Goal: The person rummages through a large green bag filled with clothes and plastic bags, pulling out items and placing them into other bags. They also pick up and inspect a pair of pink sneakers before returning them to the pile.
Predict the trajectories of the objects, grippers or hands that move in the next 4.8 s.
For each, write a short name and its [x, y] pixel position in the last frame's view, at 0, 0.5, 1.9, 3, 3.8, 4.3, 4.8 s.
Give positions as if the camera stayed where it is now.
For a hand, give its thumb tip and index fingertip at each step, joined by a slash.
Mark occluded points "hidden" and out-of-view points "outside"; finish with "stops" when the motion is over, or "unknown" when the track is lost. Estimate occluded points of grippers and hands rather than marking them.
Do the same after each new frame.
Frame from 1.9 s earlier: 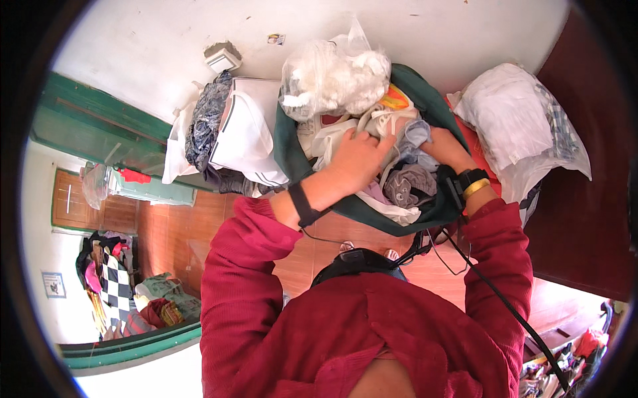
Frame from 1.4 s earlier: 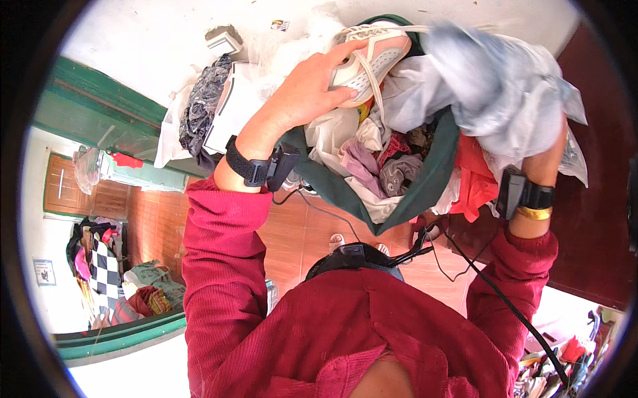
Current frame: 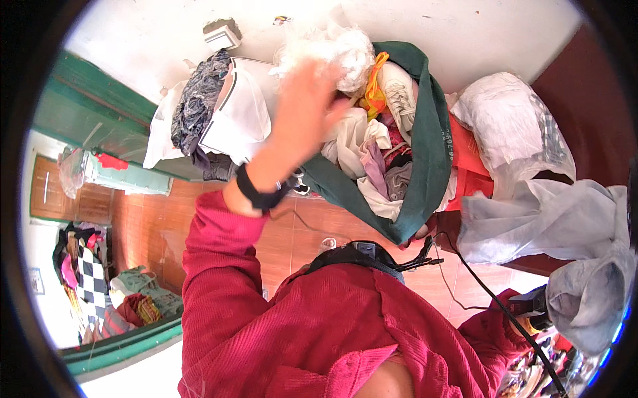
pale blue collared shirt: [563, 234] [525, 283] [447, 331] [353, 335] [368, 339] [387, 342] [397, 334]
clear plastic bag of white fluffy material: [334, 55] [385, 94] outside stops
left hand: [344, 111]/[339, 83] [376, 106]/[400, 91] [414, 291]/[421, 280] [337, 307]/[350, 307] [309, 339]/[343, 316] [324, 305]/[358, 282] [338, 308]/[360, 285]
right hand: [604, 284]/[612, 268] [554, 345]/[573, 324] [542, 372]/[547, 359] [463, 314]/[474, 303] [426, 317]/[426, 299] [470, 348]/[472, 329] [492, 330]/[489, 316]

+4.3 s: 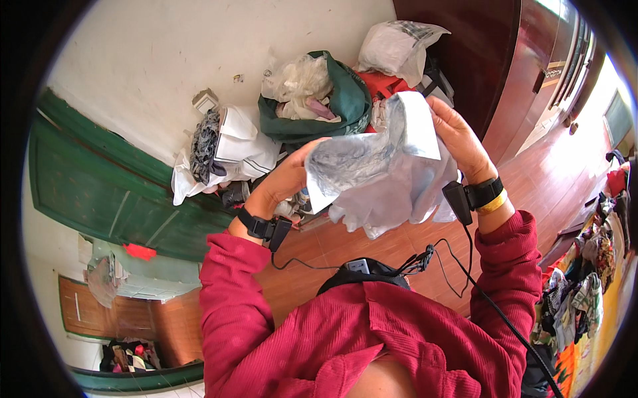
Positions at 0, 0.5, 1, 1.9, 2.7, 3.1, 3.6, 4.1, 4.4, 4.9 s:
pale blue collared shirt: [384, 174] [387, 165] [380, 164] [392, 133] [383, 98] [391, 117] [415, 111] [430, 100] [392, 158] [414, 199]
left hand: [321, 175]/[333, 147] [328, 166]/[337, 150] [338, 116]/[344, 116] [340, 61]/[350, 63] [341, 17]/[357, 16] [302, 55]/[310, 57] [317, 37]/[326, 36] [285, 14]/[310, 3] [354, 49]/[355, 45] [399, 191]/[401, 154]
right hand: [427, 112]/[413, 104] [438, 102]/[428, 101] [406, 105]/[408, 116] [417, 131]/[414, 119] [387, 164]/[402, 139] [486, 105]/[481, 100] [519, 107]/[520, 103] [531, 108]/[527, 95] [412, 173]/[400, 159] [422, 167]/[409, 157]

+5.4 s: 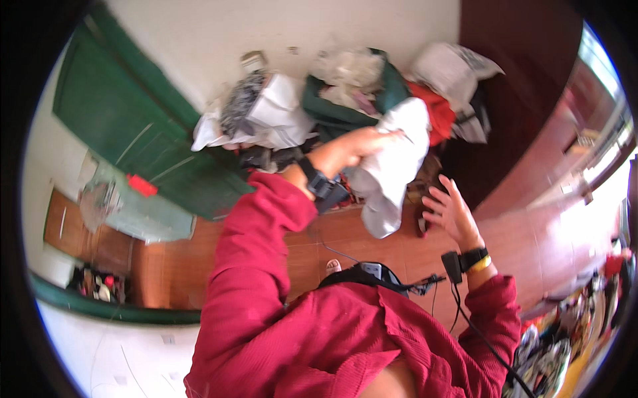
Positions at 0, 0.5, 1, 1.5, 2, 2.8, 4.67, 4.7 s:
pale blue collared shirt: [391, 164] [389, 171] [308, 152] [208, 139] [189, 156] [206, 124] [257, 105] [256, 106]
black and grey patterned garment: [242, 101] [242, 101] [242, 101] [242, 101] [246, 104] [219, 80] [286, 92] [286, 92]
dark purple-grey garment: hidden [246, 126] [246, 126] [246, 126] [246, 126] [207, 99] [237, 90] [237, 90]
left hand: [403, 136]/[407, 145] [389, 166]/[374, 144] [298, 151]/[319, 148] [201, 140]/[211, 133] [179, 161]/[186, 157] [200, 131]/[211, 125] [270, 102]/[276, 93] [269, 104]/[276, 94]
right hand: [455, 183]/[442, 178] [404, 177]/[398, 170] [328, 154]/[329, 148] [263, 108]/[267, 87] [256, 112]/[243, 97] [221, 78]/[219, 71] [291, 85]/[296, 82] [292, 85]/[296, 82]

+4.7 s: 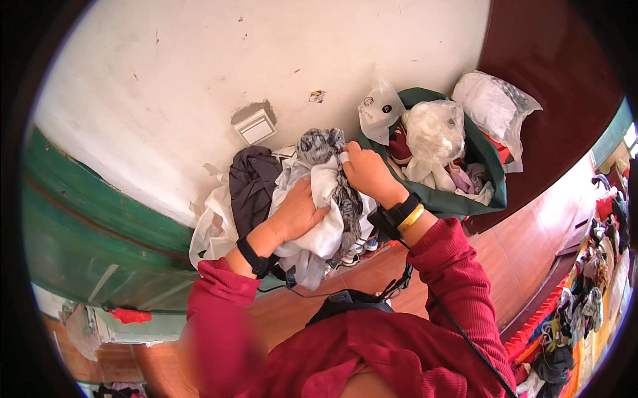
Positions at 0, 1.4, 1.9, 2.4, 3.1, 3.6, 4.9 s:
pale blue collared shirt: [314, 214] [318, 188] [318, 188] hidden hidden hidden hidden
black and grey patterned garment: [331, 169] [297, 238] hidden hidden hidden hidden hidden
dark purple-grey garment: [253, 184] [261, 193] [301, 179] [306, 188] [303, 194] [291, 192] [299, 189]
white tote bag with dark stripes: [359, 219] [361, 206] [373, 202] [377, 201] [371, 209] [349, 223] [349, 223]
white shopping bag with orange print: [213, 227] [213, 227] [213, 227] [213, 227] [213, 227] [213, 227] [242, 237]
left hand: [330, 204]/[330, 182] [249, 200]/[242, 206] [339, 190]/[340, 176] [368, 197]/[371, 181] [326, 221]/[328, 175] [331, 212]/[332, 179] [234, 257]/[211, 247]
right hand: [347, 161]/[351, 154] [349, 147]/[354, 142] [366, 143]/[364, 138] [365, 154]/[366, 150] [365, 139]/[367, 134] [312, 180]/[300, 160] [335, 173]/[325, 158]

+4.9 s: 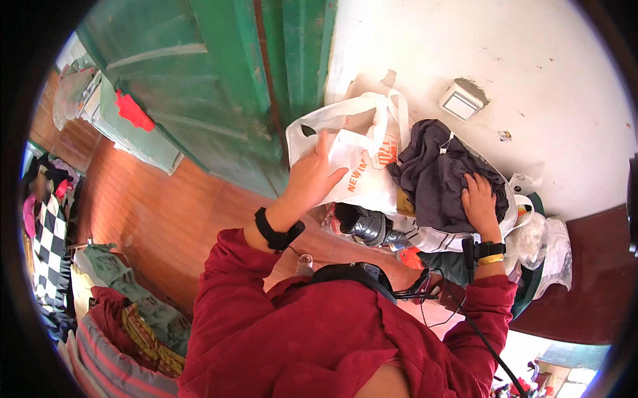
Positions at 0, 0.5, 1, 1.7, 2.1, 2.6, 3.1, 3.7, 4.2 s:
white shopping bag with orange print: [354, 154] [384, 155] [382, 158] [366, 124] [375, 138] [367, 139] stops
pink lace-up sneaker: hidden hidden hidden hidden hidden [330, 170] [318, 154] stops
left hand: [347, 170]/[336, 139] [422, 220]/[440, 192] [426, 223]/[447, 194] [396, 139]/[401, 115] [361, 141]/[370, 117] [348, 192]/[344, 182] [345, 176]/[338, 156] [332, 163]/[314, 159] [342, 162]/[332, 138]
right hand: [466, 192]/[468, 175] [473, 199]/[475, 181] [475, 201]/[477, 183] [473, 198]/[475, 179] [469, 188]/[472, 171] [422, 332]/[424, 325] [353, 397]/[353, 397] [369, 377]/[370, 373] [363, 375]/[364, 371]

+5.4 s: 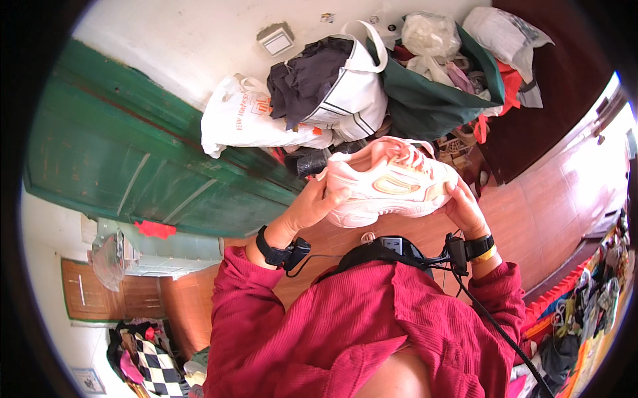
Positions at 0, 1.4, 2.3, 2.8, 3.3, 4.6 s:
pink lace-up sneaker: [389, 182] [425, 191] [455, 199] [458, 176] [452, 173] [453, 162]
left hand: [349, 194]/[350, 164] [379, 177]/[388, 167] [450, 205]/[458, 161] [444, 185]/[464, 146] [446, 181]/[459, 144] [449, 193]/[454, 177]
right hand: [449, 179]/[435, 165] [473, 201]/[463, 179] [487, 203]/[458, 176] [456, 193]/[455, 172] [456, 192]/[450, 172] [451, 185]/[452, 172]

